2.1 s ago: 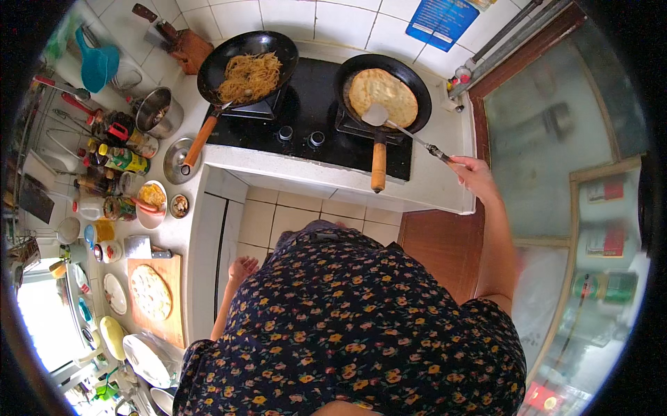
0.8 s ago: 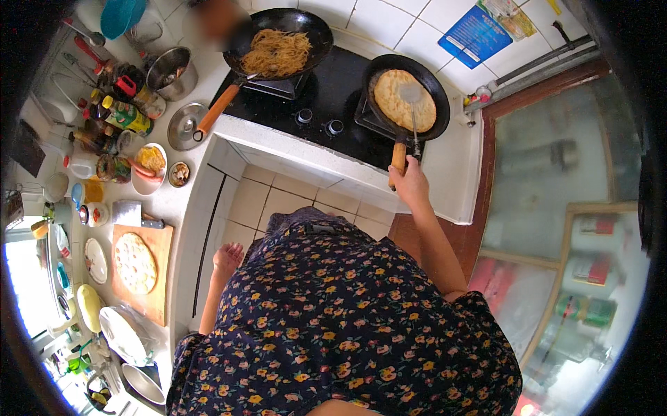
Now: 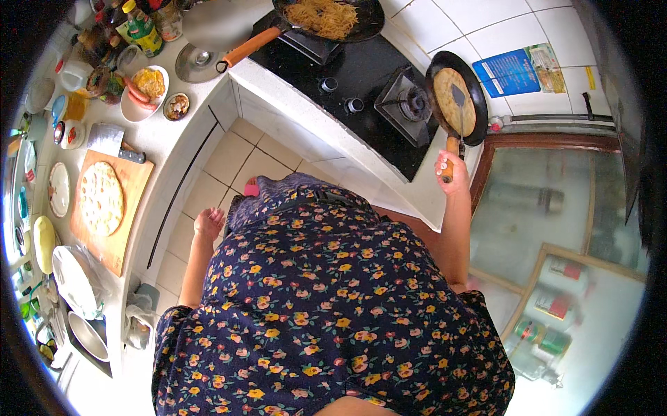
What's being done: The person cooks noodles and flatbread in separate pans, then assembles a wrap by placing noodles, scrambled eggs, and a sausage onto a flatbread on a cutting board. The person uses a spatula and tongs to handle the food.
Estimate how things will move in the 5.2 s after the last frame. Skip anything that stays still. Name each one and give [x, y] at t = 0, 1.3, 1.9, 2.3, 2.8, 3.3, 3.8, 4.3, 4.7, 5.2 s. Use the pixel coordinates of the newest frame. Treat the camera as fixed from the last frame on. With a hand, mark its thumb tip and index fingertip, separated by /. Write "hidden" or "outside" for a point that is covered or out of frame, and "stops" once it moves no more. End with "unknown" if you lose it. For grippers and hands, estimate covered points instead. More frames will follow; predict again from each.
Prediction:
metal spatula with wooden handle: [462, 127] [436, 133] [457, 146] [455, 145] [448, 124] [451, 155] [458, 149] [443, 141] [483, 159] [433, 139]
lightly browned flatbread: [453, 101] [438, 103] [441, 101] [440, 100] [433, 100] [454, 102] [440, 99] [433, 95] [438, 100] [426, 92]
flat black frying pan with wooden handle: [456, 100] [428, 98] stops
left hand: [209, 209]/[213, 208] [353, 114]/[356, 96] [347, 114]/[351, 104] [349, 114]/[354, 106] [348, 114]/[355, 100] [314, 128]/[316, 111] [229, 166]/[228, 155] [210, 196]/[207, 188] [222, 192]/[219, 184] [206, 206]/[203, 201]
right hand: [444, 151]/[444, 153] [424, 171]/[436, 171] [448, 177]/[445, 174] [448, 172]/[445, 171] [446, 151]/[442, 150] [470, 197]/[473, 186] [455, 175]/[450, 170] [462, 181]/[463, 170] [502, 181]/[498, 179] [433, 167]/[429, 163]

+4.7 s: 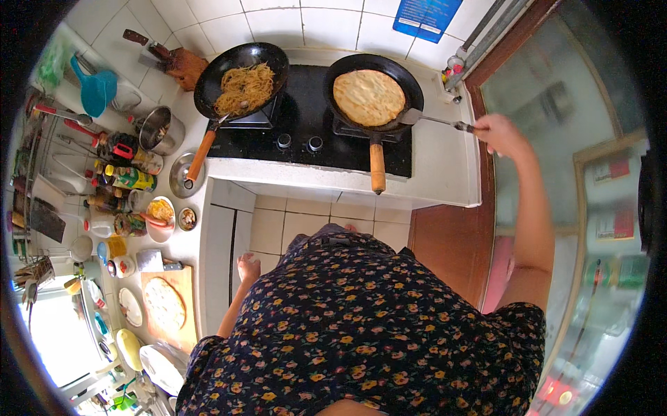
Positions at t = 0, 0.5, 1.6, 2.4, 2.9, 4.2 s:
metal spatula with wooden handle: [446, 123] [397, 131] [421, 130] [410, 109] [417, 141] [413, 137]
left hand: [256, 261]/[251, 256] [251, 276]/[248, 273] [259, 269]/[258, 267] [260, 266]/[259, 266] [257, 270]/[258, 270] [272, 246]/[273, 244]
right hand: [478, 134]/[475, 133] [410, 157]/[408, 153] [441, 165]/[441, 157] [429, 138]/[428, 132] [458, 169]/[454, 158] [452, 164]/[448, 154]

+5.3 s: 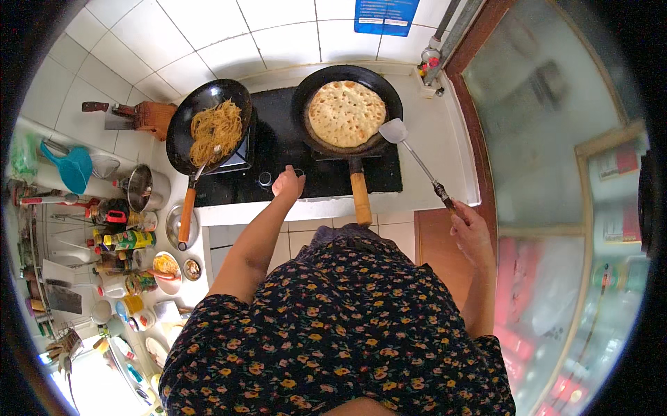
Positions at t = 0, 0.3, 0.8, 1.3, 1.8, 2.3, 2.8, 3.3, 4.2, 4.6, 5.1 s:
metal spatula with wooden handle: [424, 168] [424, 168] [423, 161] [417, 157] [418, 159] [422, 148] [413, 153] [384, 155] [373, 149] [376, 144] [386, 161]
left hand: [304, 177]/[290, 172] [305, 178]/[291, 173] [305, 178]/[292, 172] [304, 184]/[290, 176] [304, 183]/[290, 174] [307, 180]/[290, 174] [309, 177]/[288, 173] [305, 179]/[299, 166] [301, 178]/[303, 174] [298, 179]/[297, 165] [281, 284]/[269, 277]
right hand: [454, 218]/[453, 203] [453, 219]/[454, 203] [460, 206]/[460, 188] [459, 193]/[455, 178] [458, 190]/[457, 183] [457, 165]/[458, 162] [455, 168]/[453, 166] [406, 193]/[407, 183] [381, 173]/[383, 163] [387, 168]/[385, 162] [409, 154]/[409, 148]

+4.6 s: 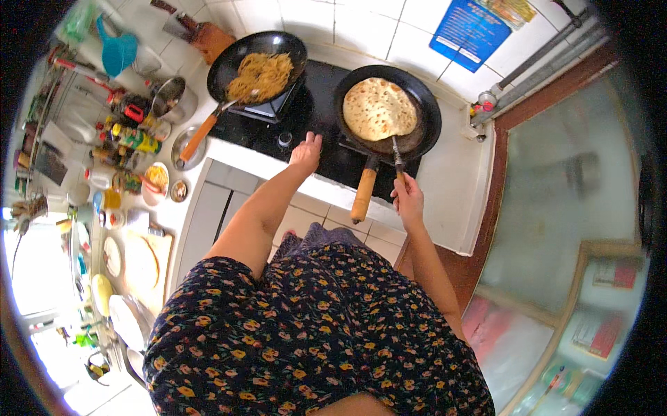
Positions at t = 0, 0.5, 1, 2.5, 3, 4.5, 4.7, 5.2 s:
metal spatula with wooden handle: [397, 154] [399, 175] [399, 175] hidden hidden [398, 153] [392, 153] [400, 154]
left hand: [312, 154]/[317, 141] [251, 242]/[243, 230] [210, 288]/[204, 284] [231, 336]/[231, 336] [185, 315]/[185, 313] [168, 238]/[171, 236] [165, 244]/[168, 242] [167, 247]/[170, 246]
right hand: [397, 181]/[398, 176] [423, 178]/[426, 173] [254, 211]/[257, 208] [170, 209]/[177, 206] [160, 236]/[162, 231] [398, 181]/[401, 195] [392, 177]/[399, 190] [396, 186]/[397, 194]

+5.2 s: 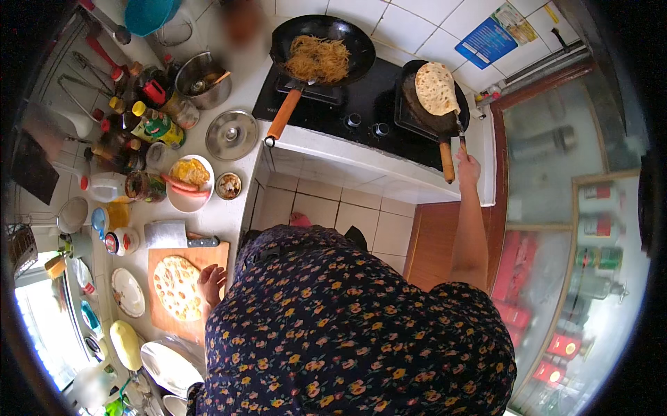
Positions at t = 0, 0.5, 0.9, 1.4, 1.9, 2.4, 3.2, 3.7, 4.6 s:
metal spatula with wooden handle: [460, 127] [475, 115] [275, 164] [142, 276] [134, 281] [129, 266] [345, 103] [377, 82] hidden
lightly browned flatbread: [437, 88] [410, 56] [154, 212] [126, 297] [128, 303] [127, 297] stops
left hand: [215, 267]/[216, 266] [232, 266]/[233, 265] [231, 299]/[232, 297] [258, 350]/[259, 348] [258, 347]/[258, 345] [246, 338]/[246, 335] [219, 286]/[221, 282] [242, 244]/[243, 242] [243, 301]/[243, 299]
right hand: [460, 150]/[457, 157] [481, 152]/[477, 148] [320, 186]/[319, 185] [162, 268]/[167, 259] [145, 264]/[145, 250] [152, 252]/[153, 239] [365, 137]/[364, 144] [399, 103]/[401, 111] [353, 66]/[350, 80]

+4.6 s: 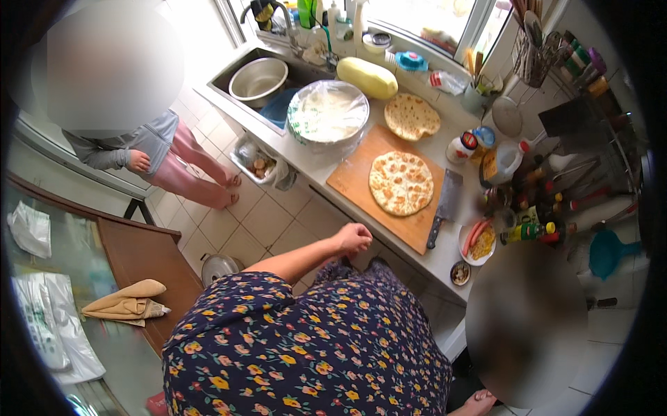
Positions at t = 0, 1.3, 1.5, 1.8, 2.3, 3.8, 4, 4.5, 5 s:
metal spatula with wooden handle: hidden [492, 415] [492, 413] [489, 403] [498, 408] [512, 398] [503, 406] [498, 385] [495, 378]
brown fried noodles: [512, 364] [512, 364] [512, 364] [512, 364] [516, 364] [518, 352] stops
small metal fork: hidden [505, 358] [505, 358] [505, 358] [505, 358] [517, 350] [517, 353] [524, 340] [515, 346]
left hand: [369, 240]/[369, 239] [413, 268]/[412, 267] [419, 271]/[416, 271] [421, 274]/[418, 274] [493, 336]/[499, 334] [495, 368]/[503, 355] [499, 362]/[501, 357] [528, 334]/[527, 330] [513, 337]/[515, 336]
right hand: [506, 390]/[498, 387] outside outside outside outside outside outside [478, 406]/[479, 403] [469, 396]/[474, 394]

